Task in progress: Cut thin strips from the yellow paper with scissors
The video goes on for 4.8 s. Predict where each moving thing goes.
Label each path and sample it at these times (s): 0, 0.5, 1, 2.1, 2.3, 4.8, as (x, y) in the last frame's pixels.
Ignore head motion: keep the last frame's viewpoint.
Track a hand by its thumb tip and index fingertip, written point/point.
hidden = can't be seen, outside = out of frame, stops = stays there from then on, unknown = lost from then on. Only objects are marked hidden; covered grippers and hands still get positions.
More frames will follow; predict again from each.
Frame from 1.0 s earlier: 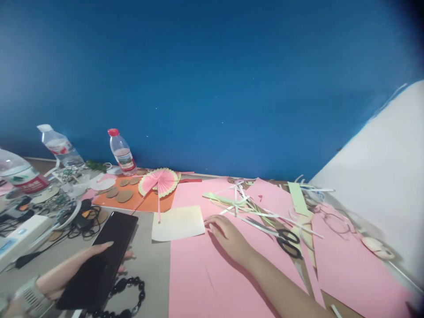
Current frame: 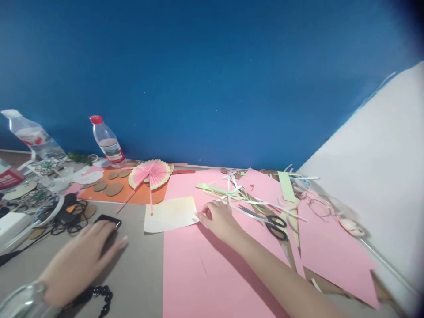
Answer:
pale yellow paper sheet: (171, 215) (192, 210) (201, 193) (233, 182) (225, 186) (177, 193)
black-handled scissors: (268, 222) (268, 222) (268, 222) (268, 222) (268, 222) (202, 201)
left hand: (132, 245)/(128, 232) (138, 244)/(140, 220) (195, 194)/(187, 190) (174, 169)/(171, 162) (202, 171)/(206, 177) (194, 205)/(194, 205)
right hand: (197, 213)/(202, 217) (215, 206)/(216, 210) (225, 198)/(230, 204) (250, 191)/(253, 195) (252, 178)/(250, 183) (211, 220)/(200, 216)

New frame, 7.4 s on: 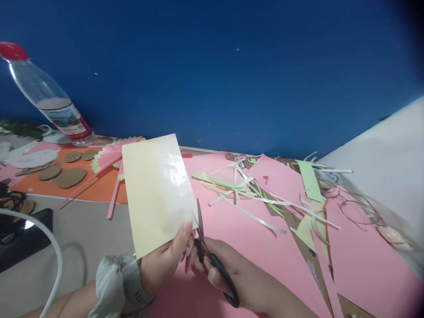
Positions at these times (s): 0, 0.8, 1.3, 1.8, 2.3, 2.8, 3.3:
pale yellow paper sheet: (159, 193) (158, 193) (157, 192) (156, 191) (154, 189) (153, 190) (150, 187)
black-handled scissors: (202, 243) (202, 243) (201, 242) (201, 238) (200, 236) stops
left hand: (191, 220)/(185, 265) (191, 218)/(192, 258) unknown
right hand: (209, 268)/(193, 272) (205, 272)/(198, 273) (204, 273)/(196, 274) (203, 266)/(197, 267) (199, 259)/(200, 266) (199, 254)/(202, 266) (197, 257)/(200, 268)

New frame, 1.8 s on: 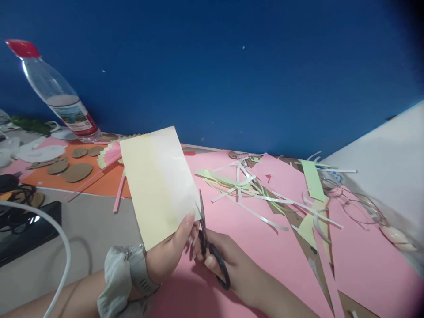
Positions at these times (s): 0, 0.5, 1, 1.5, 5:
black-handled scissors: (204, 232) (203, 230) (203, 229) (202, 228) (208, 223)
left hand: (194, 211)/(192, 245) (192, 210)/(192, 239) (192, 209)/(191, 235) (197, 209)/(189, 239) unknown
right hand: (207, 258)/(200, 260) (203, 251)/(203, 259) (203, 247)/(205, 259) (200, 250)/(203, 261) (203, 240)/(213, 255)

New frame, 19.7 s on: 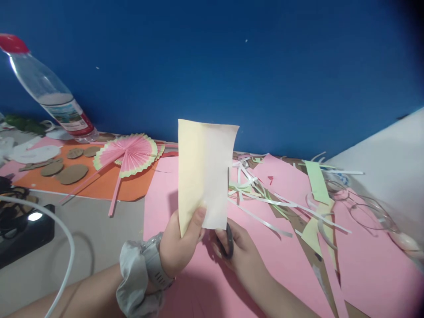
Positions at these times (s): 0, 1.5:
black-handled scissors: (229, 225) (224, 217)

